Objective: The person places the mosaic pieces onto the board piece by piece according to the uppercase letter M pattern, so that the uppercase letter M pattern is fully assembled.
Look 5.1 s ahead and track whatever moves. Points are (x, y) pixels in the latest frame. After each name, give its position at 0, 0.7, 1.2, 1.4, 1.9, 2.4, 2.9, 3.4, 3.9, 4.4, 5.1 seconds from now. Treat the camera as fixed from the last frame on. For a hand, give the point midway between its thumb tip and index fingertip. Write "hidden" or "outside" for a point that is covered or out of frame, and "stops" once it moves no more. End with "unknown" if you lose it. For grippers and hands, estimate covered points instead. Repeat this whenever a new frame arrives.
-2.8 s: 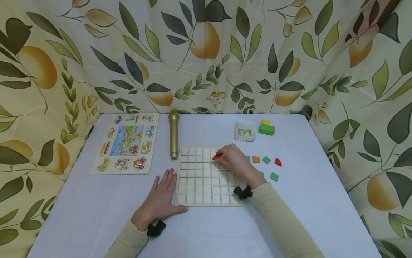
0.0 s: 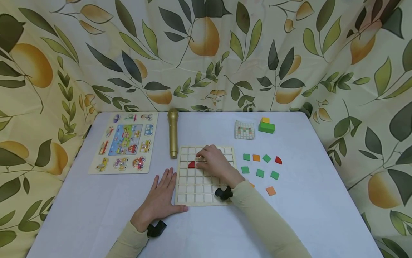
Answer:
green square mosaic piece: (247, 157) (247, 157) (247, 157) (246, 156) (246, 157) (241, 154) (231, 155) (223, 156) (213, 158) (207, 161) (202, 163)
right hand: (204, 161) (243, 152) (254, 156) (254, 157) (253, 158) (248, 154) (238, 155) (230, 156) (221, 158) (214, 161) (209, 163)

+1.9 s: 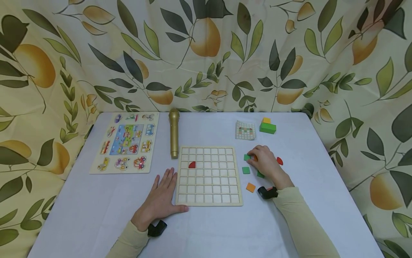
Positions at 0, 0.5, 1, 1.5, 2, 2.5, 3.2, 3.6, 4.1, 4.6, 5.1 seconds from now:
green square mosaic piece: (247, 157) (241, 154) (231, 155) (224, 156) (214, 158) (208, 162) (203, 163) (201, 164) stops
right hand: (254, 158) (249, 155) (239, 155) (231, 156) (221, 158) (215, 162) (210, 164) (207, 164) stops

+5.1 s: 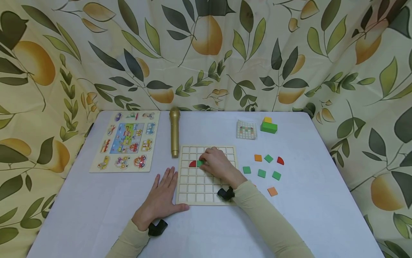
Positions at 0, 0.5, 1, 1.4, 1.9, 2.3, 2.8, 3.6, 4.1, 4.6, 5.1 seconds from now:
orange square mosaic piece: (258, 158) (258, 158) (258, 158) (258, 158) (258, 157) (258, 156) (258, 156) (251, 154) (239, 151) (229, 153) (228, 149)
right hand: (207, 164) (207, 163) (208, 158) (227, 148) (257, 152) (263, 155) (263, 157) (256, 154) (245, 151) (235, 154) (233, 151)

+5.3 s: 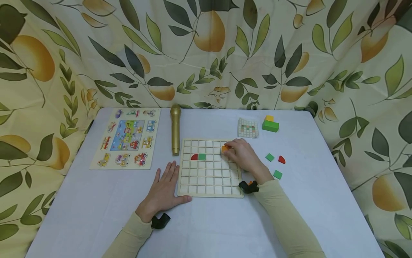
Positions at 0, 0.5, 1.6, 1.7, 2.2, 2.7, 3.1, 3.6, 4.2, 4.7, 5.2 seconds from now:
orange square mosaic piece: (225, 149) (216, 153) (210, 156) stops
right hand: (231, 149) (221, 153) (215, 157) (215, 157) (215, 157) (215, 158) (219, 156) (232, 152) (256, 151) (269, 154) (275, 156)

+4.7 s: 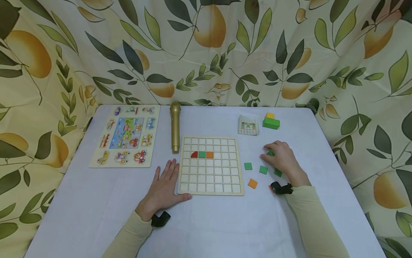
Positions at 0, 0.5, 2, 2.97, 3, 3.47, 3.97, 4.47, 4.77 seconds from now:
green square mosaic piece: (270, 153) (271, 154) (246, 148) (223, 151) (223, 151) (219, 153) stops
right hand: (270, 152) (276, 154) (253, 147) (229, 151) (229, 151) (225, 153) (224, 155) (224, 155) (231, 153)

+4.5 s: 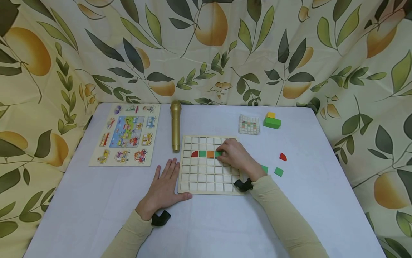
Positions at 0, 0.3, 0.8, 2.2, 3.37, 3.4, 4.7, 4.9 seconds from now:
red quarter-circle mosaic piece: (283, 157) (283, 157) (283, 157) (283, 156) (273, 149) (273, 149) (245, 145) (240, 146)
right hand: (224, 155) (232, 152) (251, 149) (289, 158) (278, 151) (278, 150) (250, 146) (243, 148)

